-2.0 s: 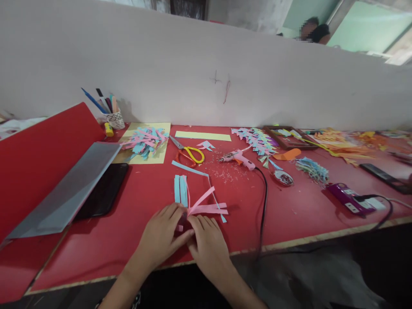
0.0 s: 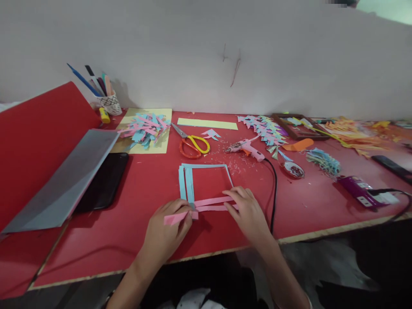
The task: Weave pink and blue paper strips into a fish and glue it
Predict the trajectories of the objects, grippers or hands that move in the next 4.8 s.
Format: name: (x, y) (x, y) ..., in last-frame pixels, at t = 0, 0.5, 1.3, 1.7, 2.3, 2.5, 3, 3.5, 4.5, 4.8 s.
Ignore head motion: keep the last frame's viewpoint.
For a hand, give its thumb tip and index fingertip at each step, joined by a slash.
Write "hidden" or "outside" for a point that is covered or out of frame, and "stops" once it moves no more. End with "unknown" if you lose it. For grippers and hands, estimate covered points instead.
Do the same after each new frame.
left hand: (189, 209)/(193, 215) (188, 210)/(192, 215) (188, 210)/(194, 216) (189, 211)/(194, 217) (190, 210)/(197, 205) (191, 211)/(196, 207) (195, 212)/(199, 210) (194, 212)/(198, 215) (196, 216)/(203, 209) (197, 217)/(202, 211)
right hand: (228, 201)/(221, 194) (241, 194)/(237, 191) (225, 198)/(222, 193) (225, 201)/(218, 198) (200, 186)/(201, 190) (192, 191)/(194, 195) (216, 203)/(216, 192) (220, 197)/(214, 201) (207, 202)/(197, 211) (201, 203)/(194, 207)

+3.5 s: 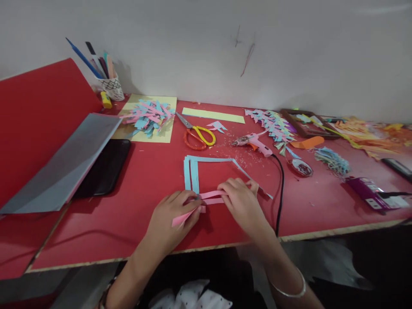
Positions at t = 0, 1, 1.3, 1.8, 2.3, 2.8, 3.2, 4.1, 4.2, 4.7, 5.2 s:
long blue paper strip: (234, 160) (234, 160) (234, 160) (234, 160) (233, 163) (226, 165) (218, 215) (209, 230) (210, 230) (212, 231) (208, 235)
left hand: (199, 205)/(202, 208) (200, 209)/(207, 202) (201, 210)/(206, 204) (201, 208)/(206, 199) (199, 207)/(205, 198) (200, 207)/(205, 197) (198, 208)/(206, 199) (195, 205)/(203, 195) (195, 206)/(203, 196) (198, 208)/(203, 197) (204, 215)/(203, 195)
right hand: (225, 191)/(218, 195) (213, 195)/(202, 204) (207, 195)/(199, 199) (224, 174)/(204, 172) (236, 168)/(230, 172) (228, 170)/(225, 170) (220, 211)/(212, 214) (211, 218)/(203, 219) (212, 218)/(202, 219) (212, 221)/(203, 225) (210, 225)/(203, 225)

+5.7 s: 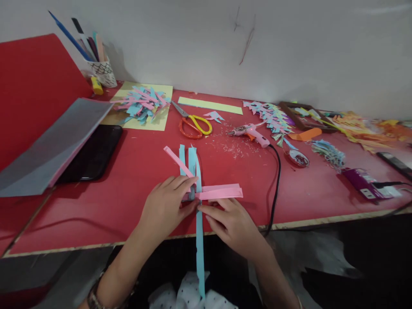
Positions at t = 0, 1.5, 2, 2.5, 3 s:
blue and pink paper sheets: (54, 148) (54, 148) (54, 148) (42, 147) (43, 138)
left hand: (193, 196)/(196, 180) (193, 197)/(197, 184) (194, 198)/(196, 184) (116, 143)/(99, 142) (119, 135)/(104, 132)
right hand: (209, 213)/(195, 209) (213, 179)/(208, 164) (202, 184)/(195, 165) (201, 184)/(191, 169) (201, 185)/(190, 169)

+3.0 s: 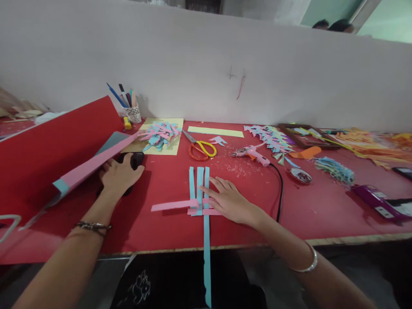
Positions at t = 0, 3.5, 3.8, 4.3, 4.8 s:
blue and pink paper sheets: (92, 165) (91, 162) (97, 161) (98, 171) (98, 171)
left hand: (144, 160)/(132, 158) (146, 159)/(123, 145) (146, 164)/(137, 153) (179, 203)/(174, 207) (197, 208)/(201, 205)

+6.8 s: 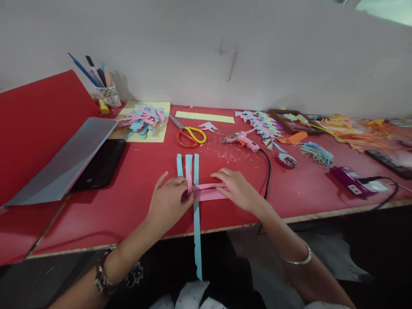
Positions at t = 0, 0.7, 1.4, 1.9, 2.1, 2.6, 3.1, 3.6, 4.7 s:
long blue paper strip: (197, 216) (197, 216) (197, 216) (200, 211) (201, 209) (195, 216) (205, 194) (198, 183) (197, 179)
left hand: (191, 190)/(189, 197) (193, 190)/(188, 195) (190, 181)/(183, 197) (187, 179)/(182, 196) (187, 179)/(182, 195) (187, 179)/(182, 194) (186, 180)/(182, 195) (187, 179)/(184, 194) (189, 184)/(184, 195)
right hand: (216, 187)/(209, 180) (212, 177)/(206, 181) (207, 236)/(192, 214) (205, 224)/(196, 225) (205, 212)/(200, 214) (194, 222)/(190, 211) (197, 199)/(198, 188) (198, 201)/(195, 184) (198, 201)/(194, 186)

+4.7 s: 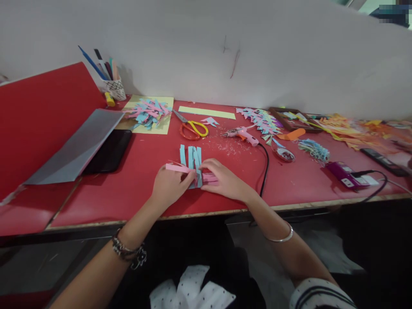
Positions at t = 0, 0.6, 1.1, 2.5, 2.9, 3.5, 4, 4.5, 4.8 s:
left hand: (192, 171)/(187, 182) (189, 187)/(193, 184) (187, 187)/(191, 181) (190, 187)/(193, 186) (189, 186)/(194, 186) (188, 196)/(195, 188) (190, 191)/(194, 187) (192, 189)/(194, 187) (193, 188)/(194, 187)
right hand: (200, 188)/(196, 174) (199, 188)/(194, 179) (200, 189)/(193, 182) (198, 190)/(196, 183) (200, 190)/(195, 186) (215, 192)/(214, 187) (214, 184)/(211, 187) (220, 184)/(218, 192) (222, 184)/(218, 192)

